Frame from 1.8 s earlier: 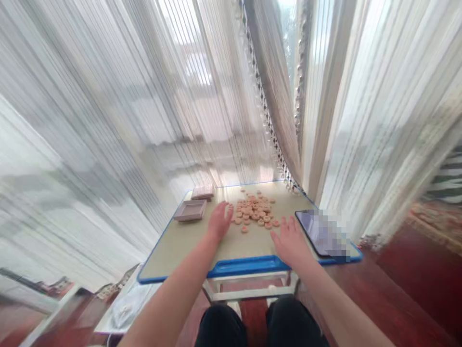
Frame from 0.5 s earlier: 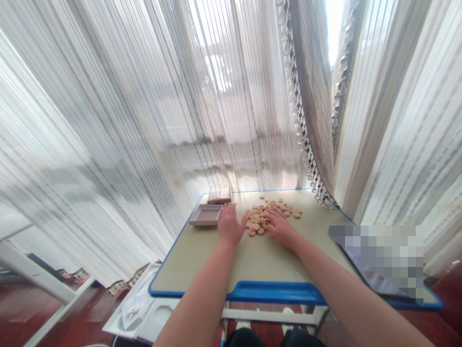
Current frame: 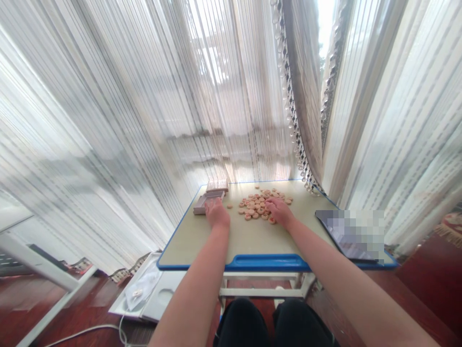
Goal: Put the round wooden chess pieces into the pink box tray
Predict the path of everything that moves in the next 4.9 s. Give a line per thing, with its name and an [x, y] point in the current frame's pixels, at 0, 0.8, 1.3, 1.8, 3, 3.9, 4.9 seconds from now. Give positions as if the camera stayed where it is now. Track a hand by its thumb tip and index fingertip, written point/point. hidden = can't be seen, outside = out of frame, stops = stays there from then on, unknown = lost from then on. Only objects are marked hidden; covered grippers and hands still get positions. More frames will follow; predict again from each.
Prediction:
pink box tray: [209, 201] [269, 198] [265, 209] [273, 234] [265, 242] stops
left hand: [218, 207]/[222, 197] [260, 217]/[271, 210] [243, 201]/[245, 196] [253, 216]/[248, 221] [250, 226]/[252, 228] [248, 212]/[245, 220] [254, 220]/[250, 225]
right hand: [267, 203]/[263, 204] [280, 190]/[280, 182] [273, 197]/[268, 194] [275, 214]/[271, 214] [277, 216]/[269, 215] [273, 212]/[272, 213] [271, 214]/[272, 212]

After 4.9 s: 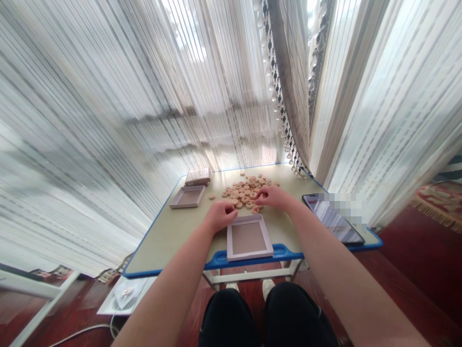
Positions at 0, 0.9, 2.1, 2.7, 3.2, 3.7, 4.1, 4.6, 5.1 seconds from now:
left hand: [236, 213]/[233, 218] [234, 205]/[233, 205] [225, 204]/[222, 199] [224, 199]/[224, 203] [221, 201]/[222, 204] [227, 202]/[233, 200] stops
right hand: [255, 205]/[257, 201] [240, 208]/[239, 207] [248, 207]/[247, 209] [248, 205]/[249, 204] [244, 202]/[247, 208] [249, 198]/[246, 197] [251, 194]/[249, 194] [247, 204]/[246, 205] [251, 198]/[250, 198]

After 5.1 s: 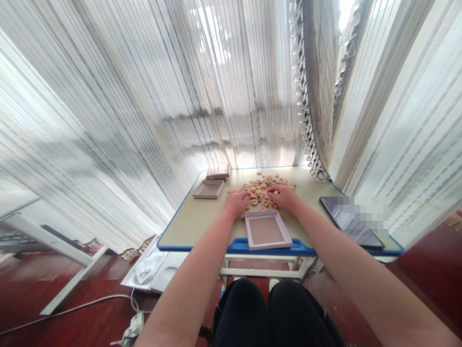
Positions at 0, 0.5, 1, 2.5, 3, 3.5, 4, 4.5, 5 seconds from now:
right hand: [268, 194]/[266, 194] [263, 195]/[259, 192] [258, 197]/[256, 192] [263, 194]/[260, 195] [257, 198]/[260, 197] [259, 194]/[261, 195] [256, 199]/[257, 197] [259, 198]/[259, 197] [262, 198]/[257, 200]

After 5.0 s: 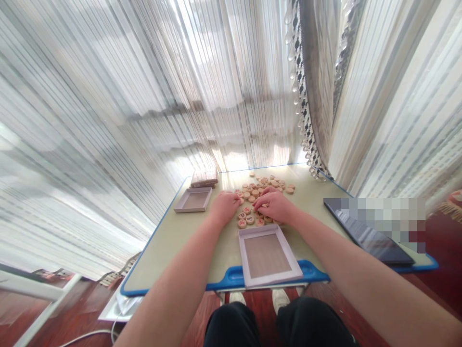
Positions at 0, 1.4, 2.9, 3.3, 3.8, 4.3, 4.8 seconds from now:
left hand: [241, 200]/[240, 203] [252, 201]/[254, 200] [238, 198]/[238, 198] [238, 197]/[238, 199] [239, 196]/[238, 200] [236, 198]/[236, 196] [239, 200]/[240, 200]
right hand: [259, 207]/[254, 210] [268, 195]/[265, 195] [266, 203]/[259, 205] [269, 200]/[269, 202] [269, 203]/[270, 204] [271, 200]/[264, 197] [266, 198]/[261, 197]

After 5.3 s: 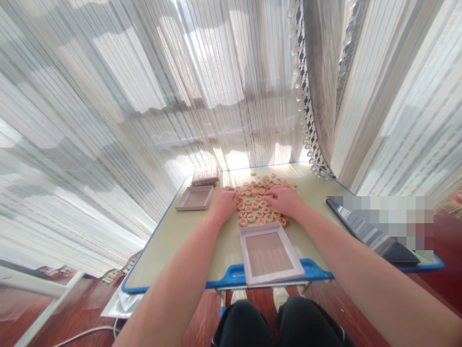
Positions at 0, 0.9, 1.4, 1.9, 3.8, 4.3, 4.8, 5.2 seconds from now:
left hand: [238, 194]/[238, 200] [261, 200]/[258, 195] [255, 198]/[251, 203] [252, 197]/[251, 204] [249, 194]/[246, 206] [248, 194]/[244, 206] [247, 193]/[243, 205] [241, 190]/[239, 201]
right hand: [264, 197]/[264, 197] [263, 194]/[264, 197] [267, 193]/[271, 192] [285, 190]/[283, 194] [287, 186]/[281, 179] [292, 187]/[285, 187] unknown

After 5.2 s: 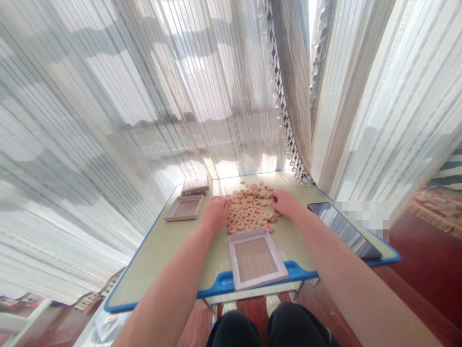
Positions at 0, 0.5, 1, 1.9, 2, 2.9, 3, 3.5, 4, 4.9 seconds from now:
left hand: [231, 199]/[229, 210] [236, 204]/[241, 207] [236, 204]/[237, 210] [236, 206]/[236, 206] [236, 205]/[235, 206] [243, 206]/[244, 204] [243, 206]/[244, 204] [241, 204]/[239, 209] [240, 204]/[238, 208] [241, 206]/[239, 212]
right hand: [277, 204]/[269, 200] [275, 204]/[267, 204] [269, 197]/[268, 199] [271, 196]/[267, 197] [268, 196]/[265, 196] [264, 199]/[260, 196] [264, 198]/[260, 194] [263, 197]/[261, 195] [265, 199]/[262, 199] [254, 200]/[250, 203]

